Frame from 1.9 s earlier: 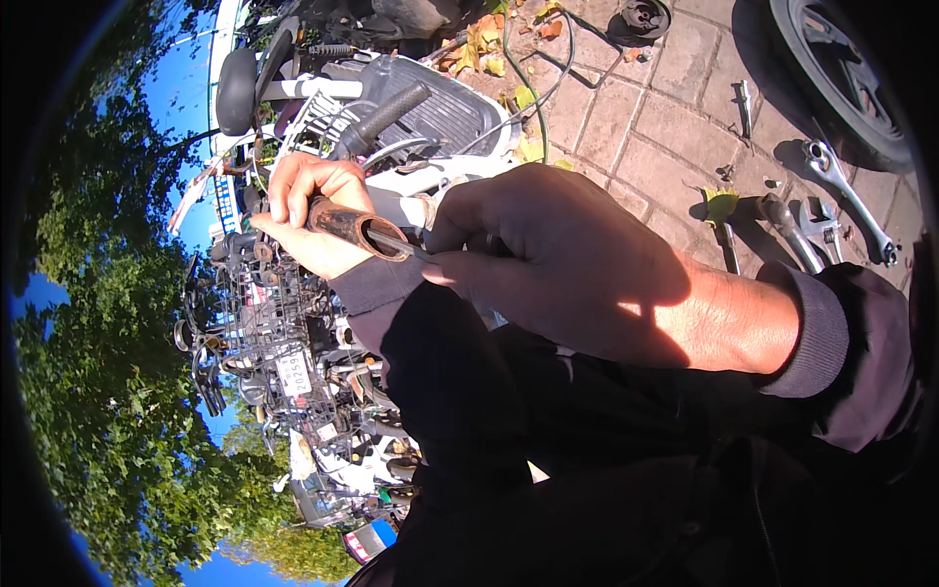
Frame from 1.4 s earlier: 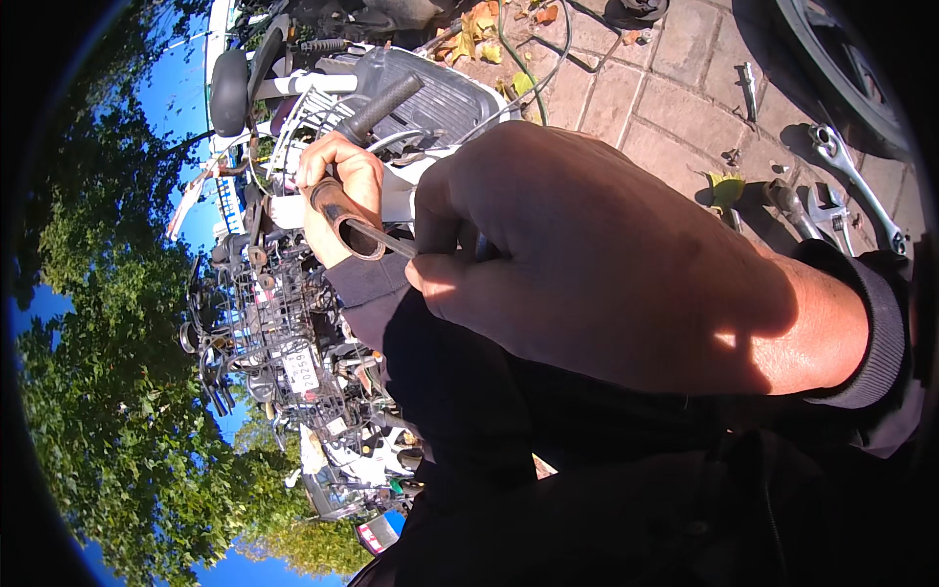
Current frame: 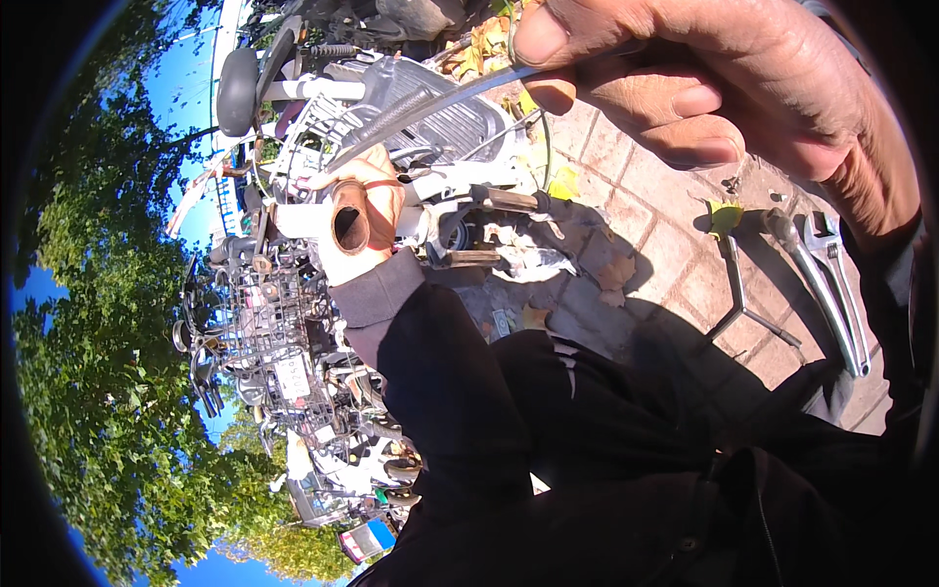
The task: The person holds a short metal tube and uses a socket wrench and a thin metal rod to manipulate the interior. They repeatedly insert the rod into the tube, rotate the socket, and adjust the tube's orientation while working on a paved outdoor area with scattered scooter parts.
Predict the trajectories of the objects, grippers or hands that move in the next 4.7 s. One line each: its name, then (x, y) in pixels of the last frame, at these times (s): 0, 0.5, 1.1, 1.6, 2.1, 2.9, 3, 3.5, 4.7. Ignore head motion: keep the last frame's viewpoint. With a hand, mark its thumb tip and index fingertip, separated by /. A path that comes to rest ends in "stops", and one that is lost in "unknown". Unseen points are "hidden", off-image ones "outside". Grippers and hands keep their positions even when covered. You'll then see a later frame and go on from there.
short rusty metal tube: (349, 216) (439, 175) (748, 142) (768, 88) (519, 95) (346, 127) (312, 153) (342, 131) (386, 125)
thin metal rod (long hex key): (472, 88) (494, 7) outside hidden hidden outside outside (533, 43) (493, 81)
left hand: (324, 167)/(327, 174) (360, 141)/(379, 139) (730, 169)/(752, 156) (727, 91)/(778, 132) (453, 64)/(512, 59) (290, 144)/(352, 91) (277, 168)/(345, 100) (283, 153)/(353, 105) (335, 123)/(393, 98)
right hand: outside/(553, 54) (541, 48)/(554, 83) (705, 27)/(720, 58) unknown

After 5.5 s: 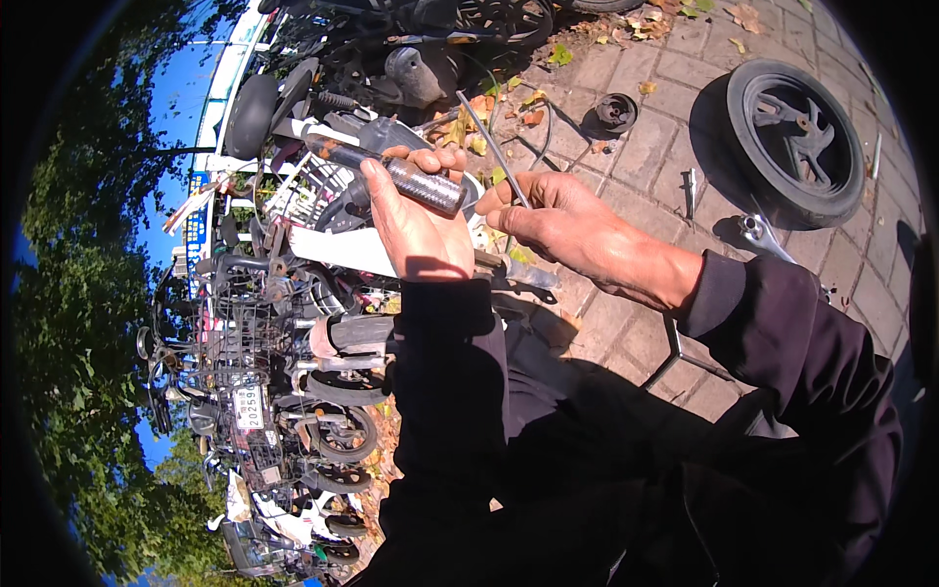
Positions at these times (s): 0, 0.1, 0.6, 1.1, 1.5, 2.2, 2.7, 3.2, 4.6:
short rusty metal tube: (387, 172) (381, 177) (402, 190) (401, 192) (396, 189) (400, 190) (400, 198) (385, 195) (425, 203)
thin metal rod (long hex key): (502, 161) (499, 159) (528, 191) (508, 251) (507, 244) (502, 234) (529, 214) (516, 215) (474, 235)
left hand: (353, 171)/(398, 153) (348, 173)/(393, 159) (367, 181)/(397, 173) (365, 180)/(395, 173) (354, 177)/(390, 170) (362, 173)/(398, 170) (364, 184)/(390, 182) (349, 185)/(384, 181) (406, 179)/(419, 184)
right hand: (493, 219)/(490, 225) (491, 213)/(489, 225) (537, 233)/(562, 246) (537, 279)/(564, 298) (533, 272)/(553, 303) (519, 257)/(538, 259) (558, 236)/(570, 236) (553, 236)/(566, 233) (520, 282)/(487, 266)

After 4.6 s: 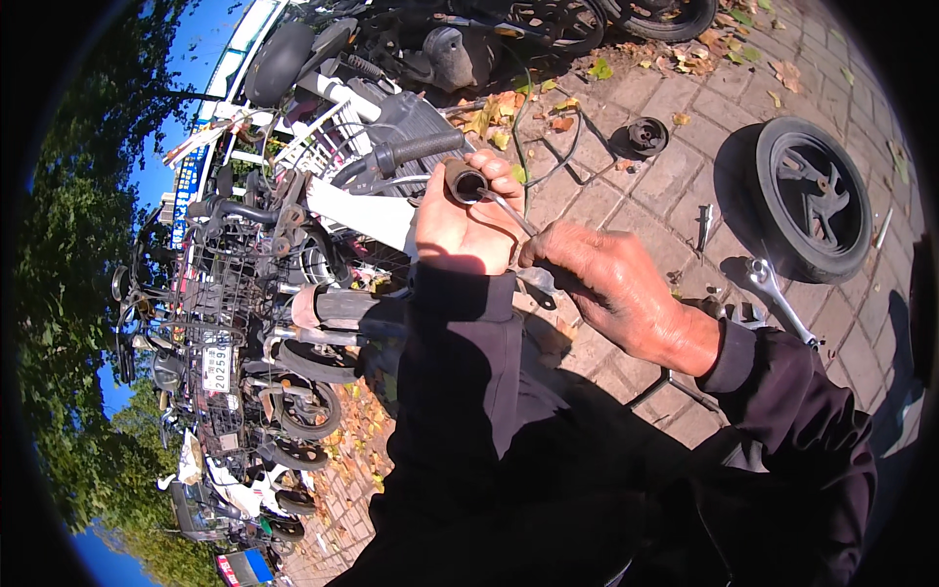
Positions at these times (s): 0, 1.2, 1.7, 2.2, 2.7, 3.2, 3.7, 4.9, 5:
short rusty metal tube: (464, 181) (461, 139) (459, 148) (500, 164) (528, 199) (588, 232) (623, 262) (549, 200) (532, 192)
thin metal rod (long hex key): (522, 223) (625, 167) (609, 177) (612, 179) (618, 193) (638, 178) (621, 210) (685, 199) (679, 205)
left hand: (448, 152)/(464, 159) (458, 132)/(483, 134) (444, 133)/(478, 138) (545, 160)/(530, 150) (560, 177)/(532, 153) (561, 199)/(583, 208) (612, 220)/(635, 225) (518, 153)/(556, 160) (501, 151)/(541, 153)
right hand: (558, 280)/(532, 256) (624, 176)/(610, 172) (615, 196)/(596, 188) (611, 195)/(600, 186) (612, 195)/(602, 194) (643, 211)/(631, 194) (633, 282)/(636, 244) (649, 178)/(639, 190) (645, 184)/(633, 194)

